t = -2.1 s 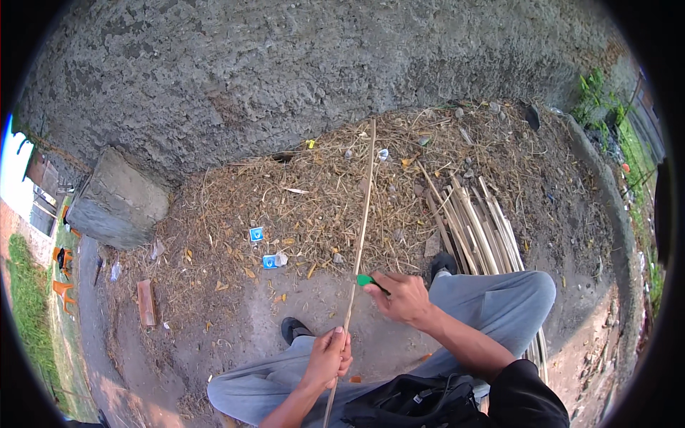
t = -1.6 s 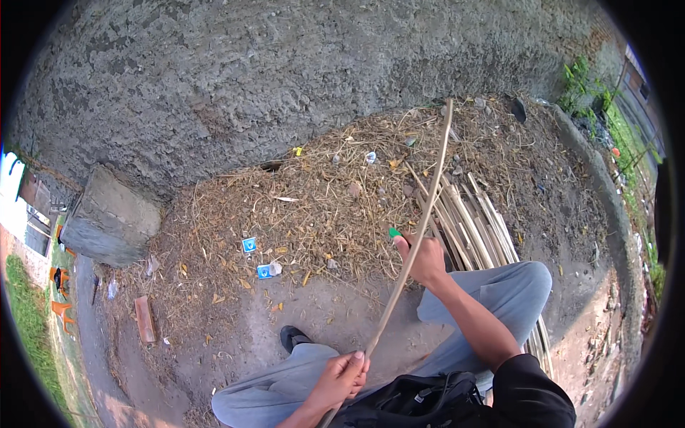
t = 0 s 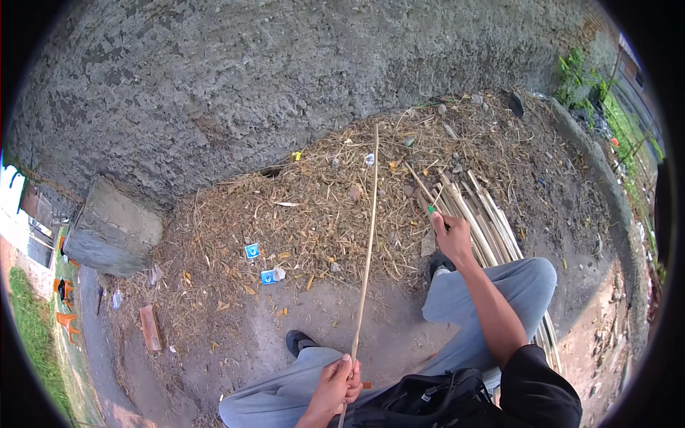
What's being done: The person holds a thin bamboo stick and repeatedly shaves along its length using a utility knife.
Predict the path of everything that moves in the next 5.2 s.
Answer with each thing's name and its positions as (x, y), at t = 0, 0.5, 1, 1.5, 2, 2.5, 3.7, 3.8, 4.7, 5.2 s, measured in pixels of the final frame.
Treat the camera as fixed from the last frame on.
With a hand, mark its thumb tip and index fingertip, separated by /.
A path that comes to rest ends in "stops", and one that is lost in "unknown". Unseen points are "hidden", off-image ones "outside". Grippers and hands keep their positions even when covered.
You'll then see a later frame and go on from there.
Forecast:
thin bamboo stick: (366, 278) (343, 283) (332, 280) (346, 286) (339, 289) (331, 282) (363, 280) (357, 282) (373, 271) (372, 302)
green utility knife: (436, 214) (370, 289) (367, 299) (363, 314) (359, 314) (393, 263) (379, 278) (364, 310) (393, 264) (405, 228)
left hand: (349, 358)/(358, 373) (341, 341)/(351, 337) (330, 320)/(343, 317) (336, 324)/(351, 332) (337, 326)/(349, 334) (331, 324)/(344, 328) (347, 335)/(358, 346) (342, 336)/(353, 346) (346, 362)/(355, 372) (337, 401)/(347, 411)
right hand: (432, 218)/(434, 223) (370, 293)/(369, 285) (366, 305)/(366, 296) (361, 320)/(361, 309) (356, 320)/(359, 308) (394, 266)/(391, 265) (375, 283)/(377, 271) (363, 316)/(365, 302) (391, 267)/(395, 256) (400, 233)/(405, 230)

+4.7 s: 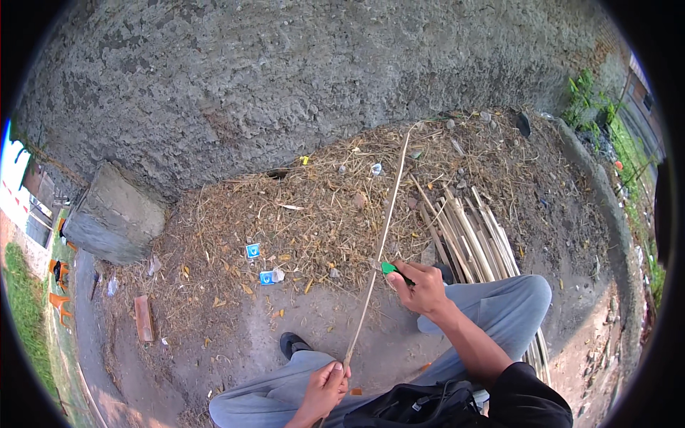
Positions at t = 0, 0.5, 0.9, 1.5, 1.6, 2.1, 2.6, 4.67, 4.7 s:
thin bamboo stick: (374, 278) (370, 309) (365, 310) (364, 323) (375, 326) (336, 317) (332, 279) (377, 308) (375, 310)
green utility knife: (394, 272) (407, 237) (400, 247) (403, 244) (435, 231) (409, 245) (356, 314) (409, 241) (410, 239)
left hand: (341, 366)/(349, 376) (330, 403)/(338, 414) (324, 415)/(328, 426) (321, 423)/outside outside (297, 419)/(299, 423) (319, 336)/(330, 348) (347, 377)/(355, 389) (341, 377)/(351, 391)
right hand: (392, 275)/(396, 265) (402, 242)/(407, 240) (398, 249)/(403, 243) (401, 245)/(408, 247) (430, 231)/(435, 236) (407, 250)/(413, 248) (354, 320)/(354, 312) (404, 240)/(409, 240) (407, 240)/(412, 239)

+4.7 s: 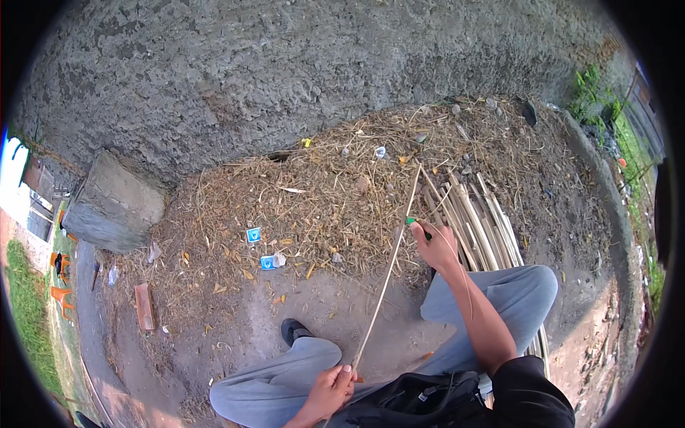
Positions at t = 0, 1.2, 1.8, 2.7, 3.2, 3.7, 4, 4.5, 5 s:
thin bamboo stick: (381, 297) (345, 296) (352, 287) (337, 286) (343, 290) (339, 290) (342, 288) (344, 283) (361, 273)
green utility knife: (417, 226) (383, 287) (384, 263) (369, 295) (361, 310) (357, 314) (359, 296) (361, 297) (384, 260)
left hand: (344, 367)/(354, 381) (301, 395)/(297, 389) (311, 361)/(307, 358) (331, 308)/(346, 309) (332, 314)/(348, 318) (333, 316)/(344, 327) (335, 314)/(347, 327) (337, 313)/(347, 327) (345, 318)/(354, 332)
right hand: (414, 226)/(419, 226) (373, 270)/(366, 290) (358, 259)/(358, 265) (367, 301)/(365, 289) (361, 316)/(356, 300) (355, 320)/(356, 307) (356, 302)/(359, 290) (359, 303)/(360, 290) (383, 265)/(381, 250)

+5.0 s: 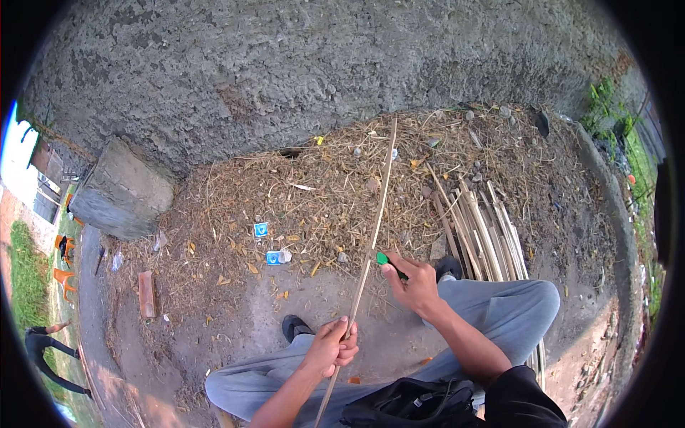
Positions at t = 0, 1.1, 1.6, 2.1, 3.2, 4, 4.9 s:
thin bamboo stick: (364, 275) (350, 286) (358, 279) (384, 300) (353, 279) (356, 288) (364, 274)
green utility knife: (389, 263) (367, 308) (370, 307) (413, 247) (368, 315) (371, 312) (375, 295)
left hand: (345, 319)/(353, 333) (339, 316)/(351, 329) (342, 316)/(353, 331) (360, 342)/(369, 356) (340, 318)/(350, 332) (346, 322)/(358, 337) (340, 326)/(347, 344)
right hand: (387, 268)/(386, 253) (366, 314)/(370, 302) (367, 312)/(372, 300) (410, 250)/(416, 247) (367, 321)/(372, 310) (367, 319)/(371, 308) (374, 298)/(379, 288)

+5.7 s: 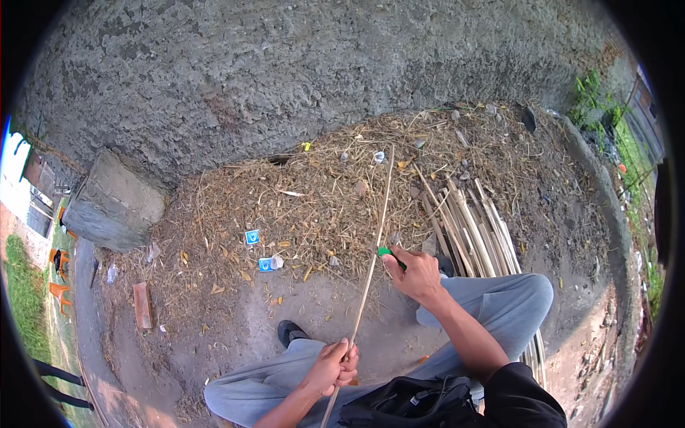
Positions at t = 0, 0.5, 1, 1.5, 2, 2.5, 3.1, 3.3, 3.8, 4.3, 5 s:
thin bamboo stick: (366, 289) (375, 291) (354, 291) (366, 309) (363, 323) (325, 309) (340, 297) (343, 298) (350, 306) (363, 318) (345, 311)
green utility knife: (390, 256) (408, 243) (376, 276) (397, 249) (399, 244) (380, 297) (354, 313) (358, 305) (371, 277) (400, 242) (402, 245)
left hand: (346, 340)/(350, 357) (340, 359)/(343, 376) (325, 366)/(334, 381) (323, 392)/(330, 409) (318, 416)/outside (307, 375)/(326, 382) (326, 362)/(343, 363) (326, 366)/(342, 368) (326, 378)/(342, 383) (319, 405)/(330, 413) (308, 401)/(319, 406)
right hand: (387, 258)/(393, 252) (405, 244)/(410, 240) (374, 281)/(380, 271) (394, 251)/(400, 249) (401, 243)/(406, 243) (372, 281)/(362, 295) (354, 319)/(355, 306) (355, 313)/(357, 301) (368, 280)/(373, 272) (399, 243)/(403, 239) (379, 251)/(386, 247)

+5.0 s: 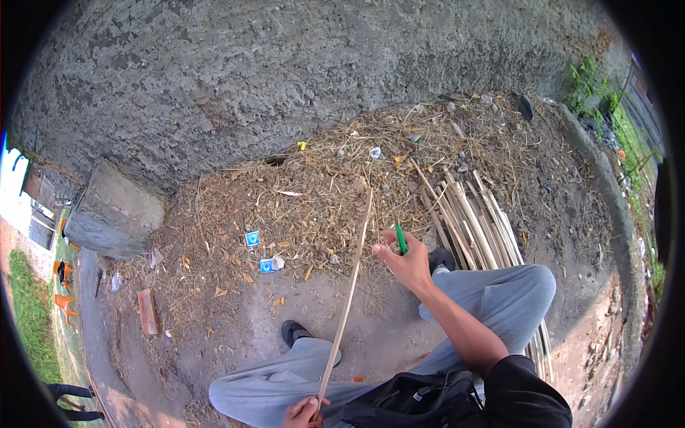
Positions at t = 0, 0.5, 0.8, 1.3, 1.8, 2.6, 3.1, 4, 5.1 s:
thin bamboo stick: (347, 308) (365, 314) (367, 316) (375, 321) (314, 297) (344, 297) (355, 281) (355, 287) (340, 299)
green utility knife: (401, 240) (413, 232) (416, 231) (417, 246) (418, 239) (372, 277) (379, 275) (375, 280) (361, 284)
left hand: (312, 399)/(323, 404) (323, 406)/(329, 404) (323, 407)/(329, 406) (319, 408)/(329, 418) (299, 399)/(310, 401) (338, 346)/(339, 345) (350, 335)/(345, 328) (345, 328)/(354, 326) (336, 311)/(348, 312)
right hand: (379, 247)/(386, 242) (390, 238)/(396, 243) (397, 233)/(399, 241) (411, 228)/(411, 236) (400, 233)/(402, 238) (349, 283)/(352, 276) (354, 281)/(358, 278) (354, 282)/(356, 283) (353, 286)/(355, 278)

